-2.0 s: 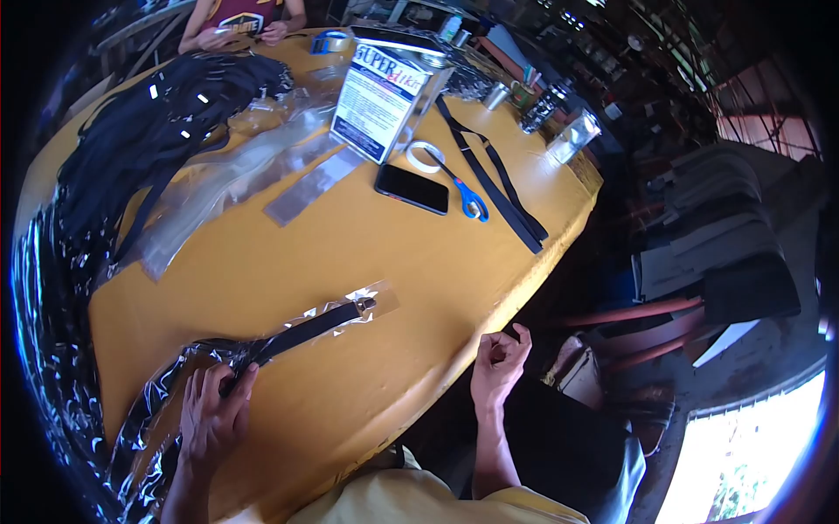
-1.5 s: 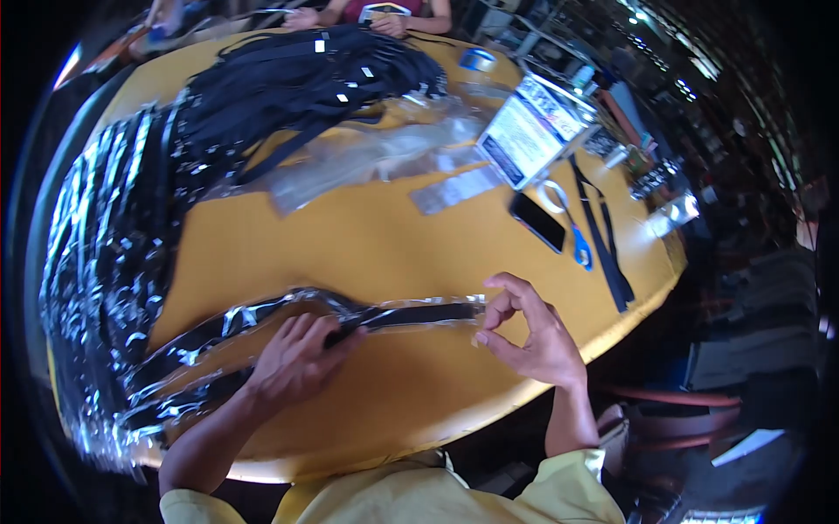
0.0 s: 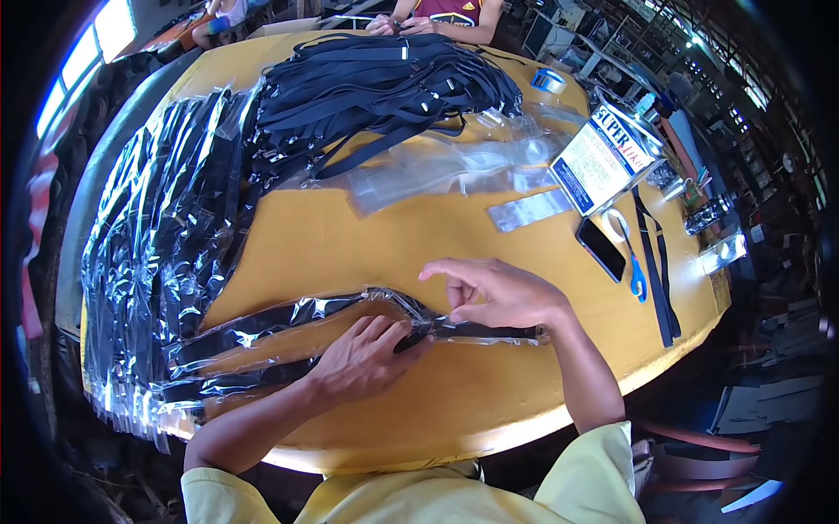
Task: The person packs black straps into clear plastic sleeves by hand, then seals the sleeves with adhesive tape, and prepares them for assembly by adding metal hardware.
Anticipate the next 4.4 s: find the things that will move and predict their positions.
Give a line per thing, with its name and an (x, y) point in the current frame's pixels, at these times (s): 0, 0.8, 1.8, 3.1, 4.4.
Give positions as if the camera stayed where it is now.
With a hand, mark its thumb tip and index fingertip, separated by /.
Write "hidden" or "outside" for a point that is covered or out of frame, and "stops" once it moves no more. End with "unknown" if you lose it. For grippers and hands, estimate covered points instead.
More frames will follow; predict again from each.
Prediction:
black suspenders in clear plastic sleeves: (422, 324) (413, 313) (410, 314) (442, 322) (451, 317)
small piece of clear tape: (444, 318) (425, 325) (421, 328) hidden hidden
right hand: (455, 316)/(425, 278) (430, 324)/(402, 290) (427, 321)/(402, 290) (419, 264)/(427, 265) (558, 300)/(542, 293)

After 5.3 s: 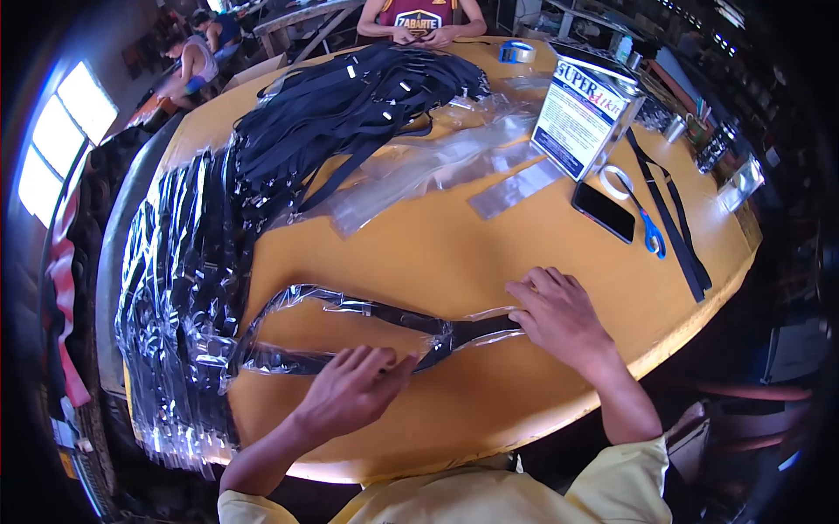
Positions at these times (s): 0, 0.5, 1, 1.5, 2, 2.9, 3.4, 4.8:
black suspenders in clear plastic sleeves: (439, 337) (448, 334) (458, 335) (465, 335) (466, 335) (454, 336) (445, 340) (434, 345)
small piece of clear tape: hidden hidden hidden hidden (637, 367) (645, 346) (490, 324) (446, 342)
left hand: (393, 383)/(411, 357) (426, 384)/(442, 351) (437, 389)/(452, 350) (443, 386)/(460, 347) (441, 383)/(460, 347) (437, 393)/(451, 349) (427, 396)/(442, 359) (433, 396)/(446, 353)
right hand: (517, 317)/(515, 298) (473, 360)/(468, 346) (626, 365)/(632, 361) (661, 360)/(669, 347) (642, 366)/(643, 371) (643, 344)/(667, 333) (500, 320)/(489, 281) (461, 337)/(422, 326)

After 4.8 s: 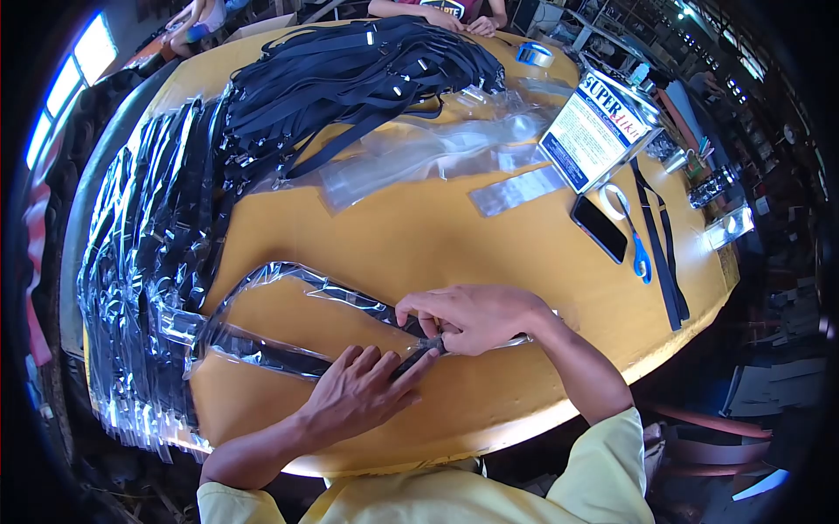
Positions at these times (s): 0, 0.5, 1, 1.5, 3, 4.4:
black suspenders in clear plastic sleeves: (422, 343) (416, 336) (433, 338) (461, 337) outside hidden
left hand: (414, 396)/(434, 354) (421, 401)/(433, 357) (426, 401)/(438, 355) (451, 400)/(451, 340) (258, 498)/(114, 331) (124, 452)/(119, 442)
right hand: (452, 338)/(411, 321) (432, 346)/(410, 311) (429, 312)/(419, 282) (494, 336)/(489, 298) unknown

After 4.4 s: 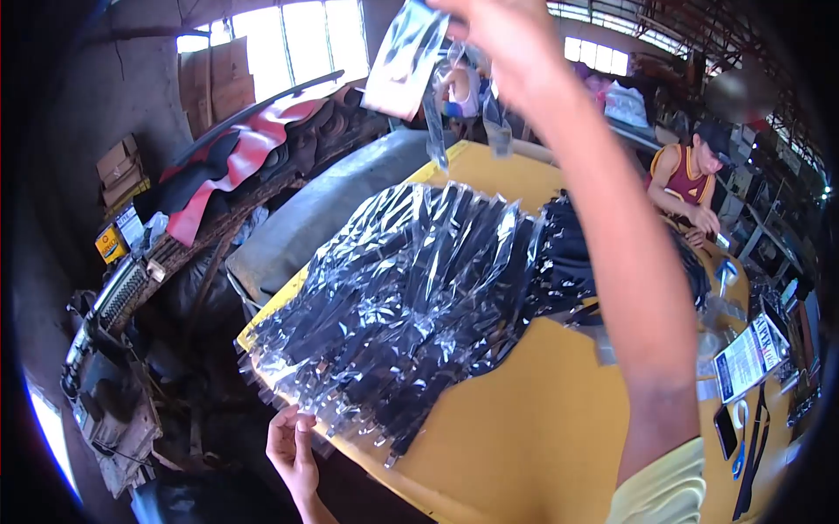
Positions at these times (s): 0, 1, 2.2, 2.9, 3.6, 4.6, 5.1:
black suspenders in clear plastic sleeves: (430, 79) (375, 348) hidden hidden hidden hidden hidden
black suspenders with metal clips: hidden hidden hidden (683, 259) (714, 176) hidden (768, 422)
left hand: (299, 420)/(296, 408) (347, 392)/(327, 365) (666, 315)/(674, 288) (685, 260)/(685, 250) (747, 122)/(731, 112) unknown
right hand: (421, 5)/outside (443, 371)/(432, 349) (628, 352)/(626, 354) (630, 348)/(625, 354) (638, 344)/(634, 349) (747, 434)/(748, 403) (670, 484)/(669, 459)

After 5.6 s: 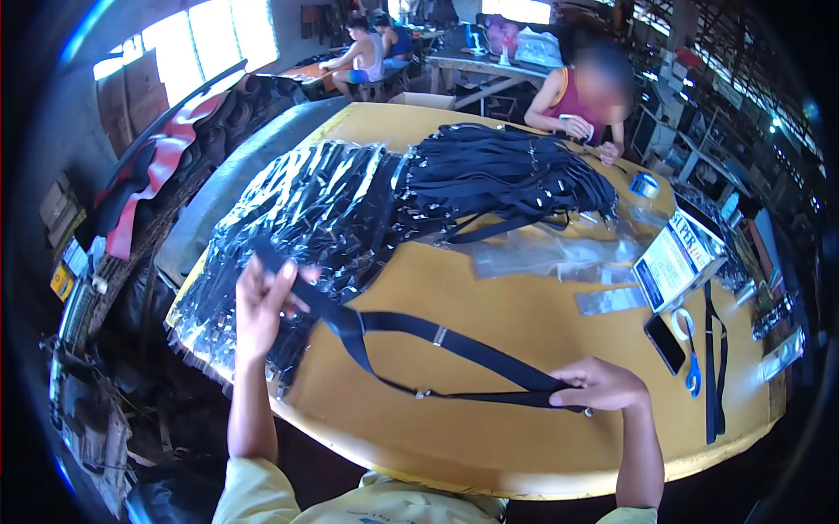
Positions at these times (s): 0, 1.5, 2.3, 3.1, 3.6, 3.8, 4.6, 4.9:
black suspenders with metal clips: (426, 333) (473, 336) (467, 331) stops
clear plastic sleeve: hidden hidden (589, 263) (514, 344) (481, 401) (424, 437) (498, 434) (503, 432)
left hand: (288, 262)/(285, 253) (398, 361)/(384, 328) (396, 358)/(383, 328) (473, 403)/(470, 394) (425, 445)/(421, 434) (360, 393)/(350, 392) (493, 416)/(487, 410) (495, 419)/(498, 409)
right hand: (552, 398)/(535, 388) (546, 382)/(564, 351) (596, 267)/(616, 262) (481, 386)/(502, 367) (446, 461)/(454, 424) (494, 485)/(501, 469) (499, 428)/(520, 396) (501, 430)/(517, 405)

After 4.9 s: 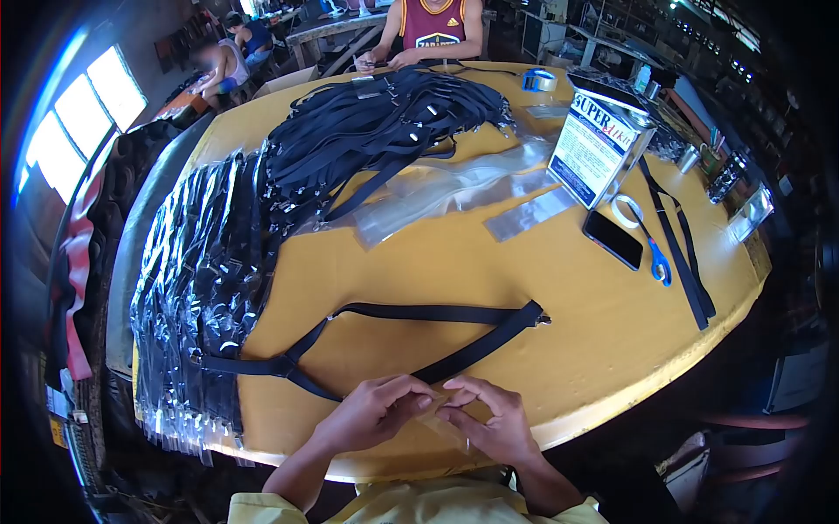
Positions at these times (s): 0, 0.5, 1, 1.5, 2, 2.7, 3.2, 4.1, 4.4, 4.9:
black suspenders with metal clips: (374, 310) (374, 310) (374, 310) (374, 310) (382, 307) (364, 323) (360, 326) stops
clear plastic sleeve: (443, 417) (467, 404) (462, 411) (478, 413) (565, 397) (546, 381) (512, 416) (487, 424) stops
left hand: (428, 406)/(428, 393) (463, 386)/(456, 387) (453, 402)/(447, 400) (467, 413)/(462, 403) (510, 326)/(512, 303) (516, 364)/(505, 331) (475, 395)/(473, 382) (454, 415)/(455, 406) (458, 423)/(460, 412) (472, 430)/(475, 399)
right hand: (441, 413)/(447, 382) (470, 396)/(484, 376) (465, 402)/(478, 368) (475, 415)/(495, 373) (568, 393)/(589, 367) (552, 383)/(573, 341) (524, 420)/(533, 369) (500, 431)/(507, 382) (495, 436)/(498, 385) (484, 430)/(489, 379)

